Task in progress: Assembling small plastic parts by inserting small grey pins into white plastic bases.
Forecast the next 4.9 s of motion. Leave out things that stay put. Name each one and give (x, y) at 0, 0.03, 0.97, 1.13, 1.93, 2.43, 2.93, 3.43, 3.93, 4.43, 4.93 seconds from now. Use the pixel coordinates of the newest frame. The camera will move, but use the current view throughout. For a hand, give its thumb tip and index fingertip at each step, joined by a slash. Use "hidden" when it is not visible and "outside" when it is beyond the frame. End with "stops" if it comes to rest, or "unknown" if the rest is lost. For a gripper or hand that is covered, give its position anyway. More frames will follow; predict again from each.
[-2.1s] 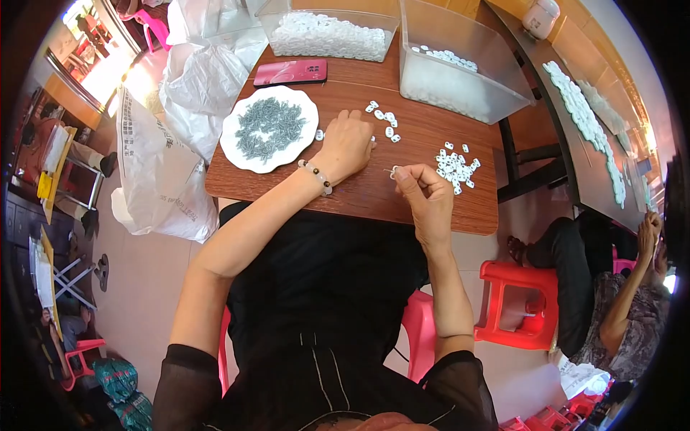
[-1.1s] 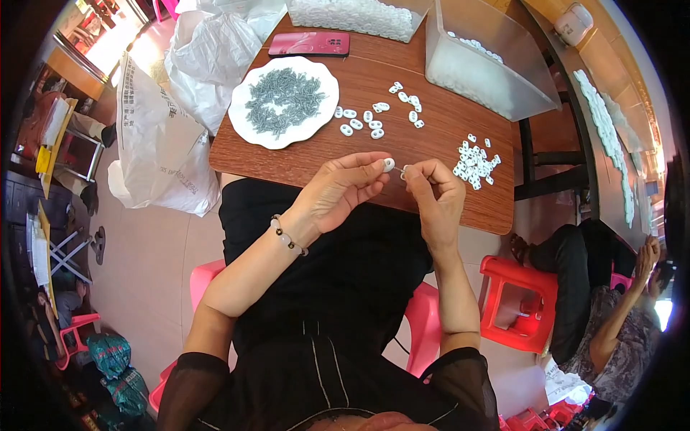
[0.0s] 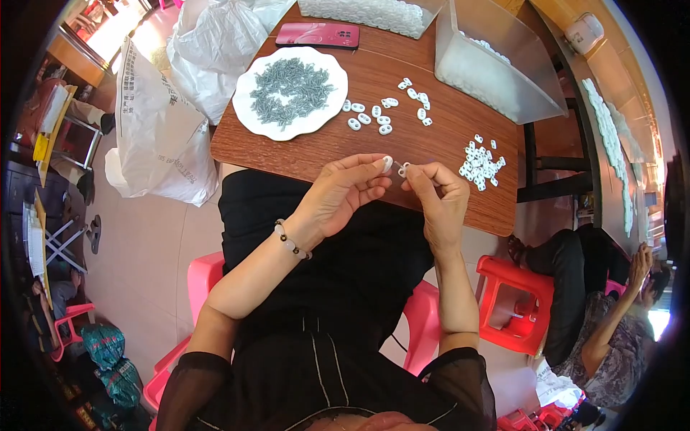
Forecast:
small white plastic insert: (403, 169) (403, 169) (399, 174) (398, 175) (394, 176) (393, 177) (388, 179) (385, 182) (384, 183) (385, 188) (388, 193)
white oval plastic base: (387, 163) (387, 163) (386, 165) (385, 164) (382, 166) (384, 169) (386, 170) (386, 172) (385, 173) (384, 178) (386, 187)
left hand: (376, 163)/(387, 159) (375, 162)/(386, 159) (375, 164)/(382, 160) (374, 166)/(382, 160) (374, 164)/(381, 163) (376, 171)/(382, 164) (376, 172)/(386, 167) (371, 171)/(382, 172) (372, 172)/(380, 176) (373, 175)/(381, 185) (377, 189)/(387, 188)
right hand: (413, 169)/(407, 175) (412, 170)/(406, 175) (404, 173)/(405, 183) (403, 173)/(403, 183) (399, 175)/(401, 184) (398, 175)/(399, 184) (394, 178)/(392, 177) (391, 185)/(389, 180) (387, 185)/(388, 170) (388, 184)/(372, 155) (389, 194)/(367, 178)

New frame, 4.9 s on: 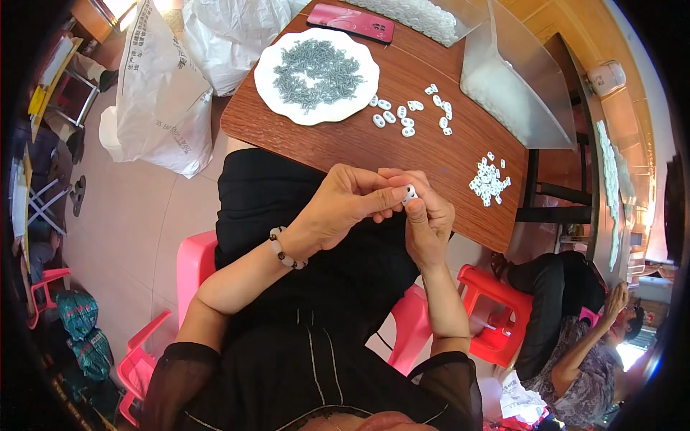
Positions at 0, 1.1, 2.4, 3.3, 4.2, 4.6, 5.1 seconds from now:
small white plastic insert: (411, 198) (418, 181) (411, 175) (553, 88) hidden hidden hidden
white oval plastic base: (410, 192) (416, 176) (409, 170) (553, 86) hidden hidden hidden
white oval plastic base: hidden hidden hidden hidden hidden (420, 122) (416, 151)
left hand: (402, 193)/(408, 193) (407, 178)/(413, 183) (399, 171)/(403, 181) (396, 165)/(403, 176) (398, 169)/(403, 180) (398, 168)/(404, 178) (397, 165)/(403, 158)
right hand: (415, 201)/(390, 179) (434, 183)/(399, 156) (425, 176)/(391, 157) (549, 91)/(554, 75) (453, 114)/(454, 102) (428, 127)/(422, 115) (425, 146)/(414, 143)

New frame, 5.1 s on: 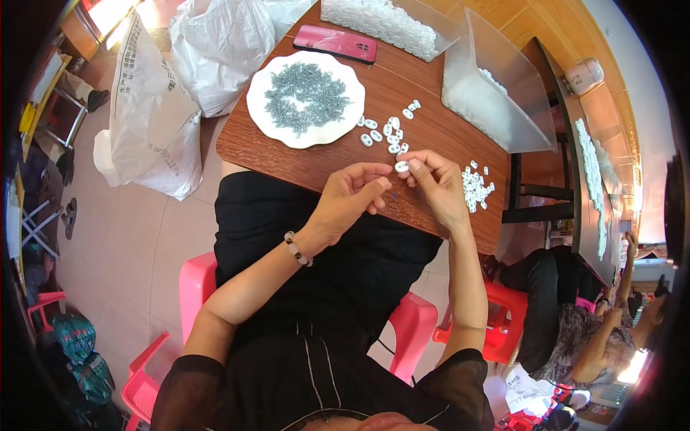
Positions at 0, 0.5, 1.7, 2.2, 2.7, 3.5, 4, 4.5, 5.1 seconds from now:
white oval plastic base: (402, 166) (383, 182) (376, 168) (375, 163) stops
small white plastic insert: hidden hidden (422, 153) (398, 182) (391, 190) (389, 184) (392, 167) (395, 174) (400, 174)
left hand: (386, 181)/(391, 174) (382, 182)/(382, 184) (373, 169)/(369, 164) (370, 168)/(369, 161) (321, 105)/(317, 89) (324, 96)/(327, 109) (390, 162)/(381, 178) (393, 170)/(386, 187) (392, 169)/(390, 177)
right hand: (411, 161)/(401, 159) (401, 163)/(396, 162) (422, 153)/(423, 146) (397, 182)/(397, 182) (390, 190)/(389, 188) (391, 186)/(386, 182) (396, 173)/(393, 167) (399, 179)/(402, 176) (406, 177)/(402, 175)

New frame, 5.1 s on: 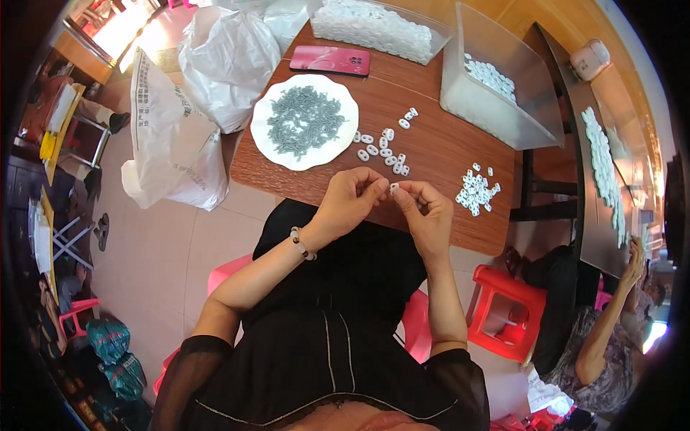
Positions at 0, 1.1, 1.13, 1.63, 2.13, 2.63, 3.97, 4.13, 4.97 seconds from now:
small white plastic insert: (395, 187) (404, 190) (404, 190) (401, 191) (399, 193) (404, 188) (404, 189) (406, 189) (432, 184)
small grey metal pin: (388, 189) (397, 190) (397, 190) (396, 192) (397, 190) (398, 187) (397, 187) (399, 188) (425, 181)
left hand: (386, 183)/(386, 190) (391, 186)/(387, 193) (390, 186)/(387, 194) (392, 189)/(389, 193) (391, 193)/(389, 194) (394, 179)/(395, 191) (390, 185)/(392, 191) (379, 181)/(385, 183) (395, 175)/(397, 160)
right hand: (399, 190)/(397, 188) (407, 194)/(405, 199) (407, 194)/(405, 199) (403, 195)/(403, 201) (402, 197)/(401, 204) (407, 192)/(404, 197) (407, 192)/(404, 198) (409, 192)/(406, 198) (435, 187)/(430, 191)

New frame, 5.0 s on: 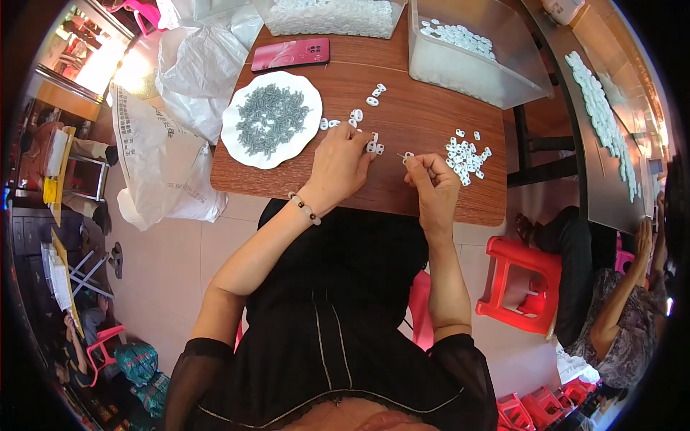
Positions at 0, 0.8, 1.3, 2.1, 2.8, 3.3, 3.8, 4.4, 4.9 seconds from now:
small white plastic insert: (408, 157) (403, 158) (392, 164) (381, 176) (381, 175) (380, 175) (374, 180) (373, 187) (368, 188)
small grey metal pin: (400, 155) (395, 156) (386, 163) (372, 175) (373, 175) (372, 175) hidden hidden hidden
white oval plastic base: (371, 145) (364, 156) (384, 173) (362, 172) (364, 171) (365, 175) stops
left hand: (371, 155)/(369, 139) (365, 159)/(367, 148) (379, 171)/(380, 170) (355, 170)/(359, 172) (357, 170)/(359, 171) unknown
right hand: (411, 160)/(408, 166) (405, 161)/(403, 166) (395, 167)/(390, 174) (383, 178)/(386, 189) (383, 177)/(386, 188) (381, 178)/(386, 187) (372, 184)/(377, 189) (367, 194)/(370, 168) (373, 192)/(375, 180)

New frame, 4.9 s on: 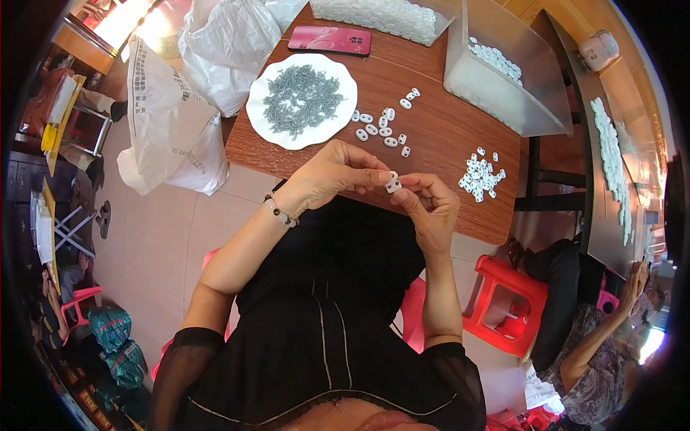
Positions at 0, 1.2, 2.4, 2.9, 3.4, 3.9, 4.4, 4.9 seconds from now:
small white plastic insert: (394, 187) (390, 192) (393, 201) (397, 208) (394, 211) (398, 212) (401, 189) (405, 182)
white oval plastic base: (391, 179) (389, 184) (391, 194) (396, 200) (394, 204) (398, 208) (399, 185) (403, 177)
left hand: (385, 176)/(387, 175) (378, 177)/(380, 188) (383, 190)/(387, 199) (386, 198)/(390, 208) (382, 203)/(387, 213) (385, 208)/(390, 215) (390, 183)/(397, 190) (395, 176)/(401, 184)
right hand: (398, 192)/(401, 182) (392, 192)/(384, 173) (385, 210)/(378, 178) (392, 219)/(380, 186) (387, 220)/(376, 192) (387, 218)/(380, 196) (405, 197)/(386, 167) (407, 188)/(393, 157)

